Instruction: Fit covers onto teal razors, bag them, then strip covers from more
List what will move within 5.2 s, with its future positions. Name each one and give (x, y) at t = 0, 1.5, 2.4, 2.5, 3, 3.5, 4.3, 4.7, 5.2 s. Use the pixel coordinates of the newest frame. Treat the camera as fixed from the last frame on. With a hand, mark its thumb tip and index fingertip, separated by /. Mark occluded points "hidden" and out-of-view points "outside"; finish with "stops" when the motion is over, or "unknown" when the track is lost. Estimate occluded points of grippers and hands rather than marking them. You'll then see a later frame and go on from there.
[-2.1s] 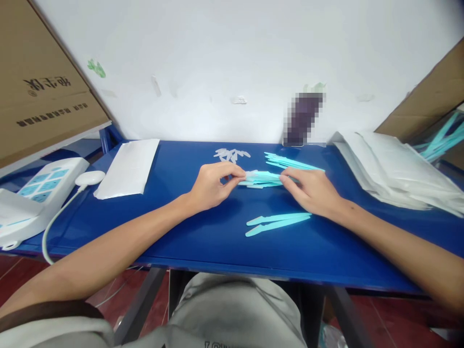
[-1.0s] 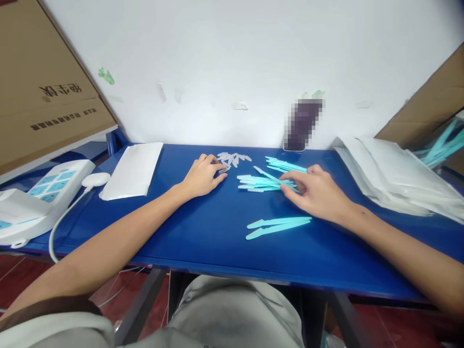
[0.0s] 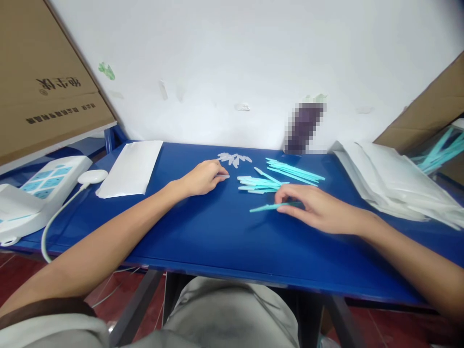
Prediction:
clear razor cover: (225, 177) (241, 173) (241, 175) (241, 175) (240, 171) (243, 169) (245, 173) (247, 174) hidden
left hand: (224, 176)/(229, 179) (242, 167)/(237, 166) (247, 171)/(240, 173) (249, 172)/(241, 175) (253, 179)/(240, 180) (246, 169)/(247, 175) (245, 168)/(244, 170) (249, 173)/(245, 170) (257, 181)/(253, 180)
right hand: (281, 209)/(281, 210) (283, 189)/(275, 184) (281, 190)/(273, 185) (282, 191)/(273, 186) (281, 192)/(272, 187) (280, 192)/(271, 187) (282, 186)/(279, 182) (281, 188)/(277, 185) (281, 193)/(273, 189)

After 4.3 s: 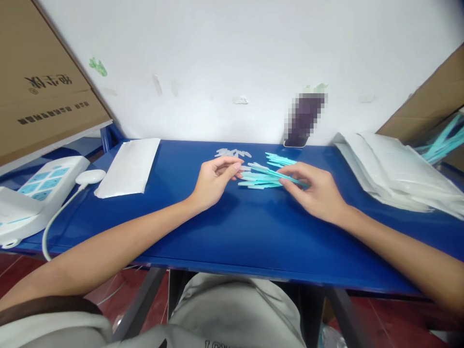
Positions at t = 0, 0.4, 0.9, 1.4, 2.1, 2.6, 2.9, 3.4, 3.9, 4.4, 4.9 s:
white padded mailer: (130, 167) (130, 167) (130, 167) (130, 167) (147, 170) (122, 125) (20, 11) (259, 200) (259, 200) (259, 200) (231, 209)
bunch of teal razors: (265, 178) (265, 178) (267, 180) (264, 176) (253, 183) (306, 138) (297, 148) (289, 156) (303, 162) (319, 149) (293, 156)
left hand: (244, 164)/(244, 165) (248, 168)/(244, 165) (256, 176)/(253, 175) (246, 168)/(248, 157) (173, 155)/(169, 144) (141, 114)/(134, 112) (70, 67)/(61, 31) (232, 174)/(230, 174) (334, 151)/(335, 164) (273, 172)/(288, 173) (263, 246)/(273, 208)
right hand: (283, 180)/(279, 177) (281, 183)/(277, 180) (281, 188)/(273, 184) (279, 174)/(275, 172) (273, 187)/(263, 183) (280, 148)/(289, 153) (275, 150)/(284, 159) (268, 165)/(280, 176) (273, 169)/(275, 177) (288, 147)/(303, 158) (269, 167)/(285, 176)

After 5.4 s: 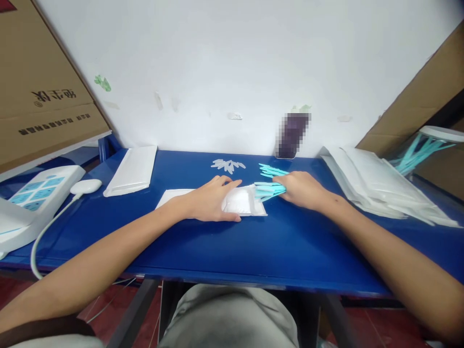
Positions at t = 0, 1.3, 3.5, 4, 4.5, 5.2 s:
white padded mailer: (214, 202) (211, 200) (157, 175) (166, 174) stops
bunch of teal razors: (271, 190) (250, 170) hidden hidden hidden hidden
bunch of teal razors: (274, 172) (274, 172) (276, 171) (277, 172) (262, 184) (262, 187)
left hand: (242, 220)/(243, 182) (247, 192)/(245, 182) (180, 174)/(172, 161) (220, 171)/(217, 178) (233, 191)/(238, 177) (231, 201)/(239, 197)
right hand: (279, 190)/(280, 192) (250, 173)/(243, 163) (282, 176)/(282, 175) (285, 172)/(286, 177) (263, 186)/(269, 192) (259, 189)/(270, 192)

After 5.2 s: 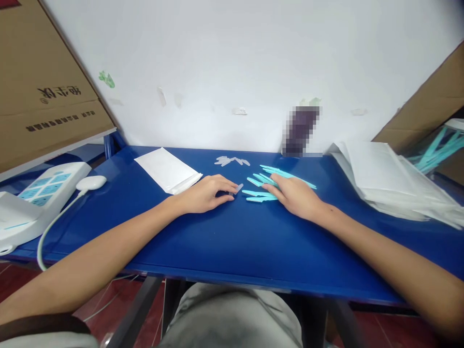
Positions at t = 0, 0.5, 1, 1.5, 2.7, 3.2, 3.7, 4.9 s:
clear razor cover: hidden (229, 187) (230, 190) (231, 193) (237, 182) (237, 183) (237, 179) hidden
clear razor cover: (239, 188) (239, 189) (239, 189) (239, 189) (239, 189) (239, 189) (239, 189) (247, 192)
left hand: (234, 199)/(242, 195) (232, 193)/(240, 182) (233, 194)/(234, 190) (231, 193)/(230, 195) (239, 183)/(235, 178) (242, 184)/(237, 179) (241, 177)/(238, 188) (255, 188)/(247, 208)

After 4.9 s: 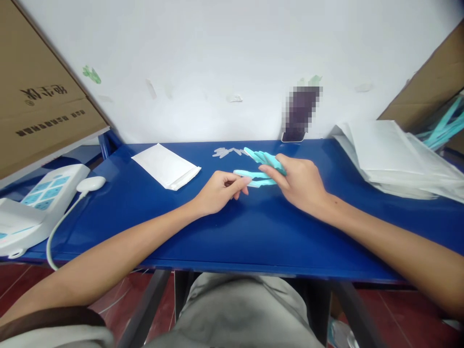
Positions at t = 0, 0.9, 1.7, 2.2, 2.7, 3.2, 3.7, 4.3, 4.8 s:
bunch of teal razors: (265, 168) (269, 172) (271, 185) (269, 186) (268, 188) (266, 180) (265, 175) (261, 178) (260, 176)
clear razor cover: hidden hidden (217, 185) (234, 183) (237, 183) (232, 174) stops
left hand: (254, 177)/(247, 198) (239, 185)/(242, 184) (216, 184)/(217, 188) (233, 181)/(233, 184) (237, 182)/(238, 183) (229, 167)/(233, 170) (223, 169)/(227, 171) (217, 173)/(217, 175) (224, 161)/(224, 166)
right hand: (260, 166)/(279, 177) (266, 169)/(278, 179) (260, 185)/(282, 189) (261, 185)/(273, 190) (258, 186)/(272, 193) (262, 177)/(274, 185) (269, 170)/(269, 168) (270, 171)/(267, 171) (271, 170)/(267, 167)

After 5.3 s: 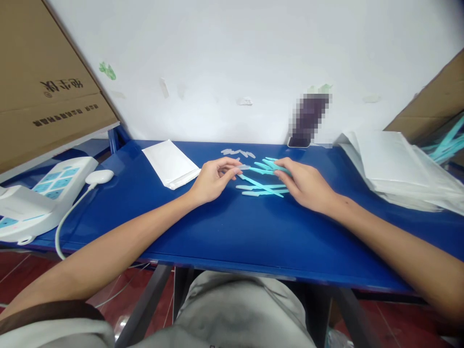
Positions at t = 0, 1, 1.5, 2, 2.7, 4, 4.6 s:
clear razor cover: (244, 168) (247, 181) hidden hidden hidden hidden hidden
clear razor cover: hidden hidden (236, 163) (227, 175) (242, 171) hidden hidden
left hand: (241, 169)/(242, 166) (251, 180)/(251, 183) (235, 173)/(241, 168) (224, 174)/(231, 168) (242, 172)/(243, 173) (245, 156)/(254, 152) (259, 152)/(258, 152)
right hand: (278, 173)/(274, 169) (273, 174)/(269, 172) (282, 172)/(270, 166) (283, 169)/(272, 165) (283, 172)/(267, 170) (276, 179)/(265, 180) (287, 164)/(279, 159)

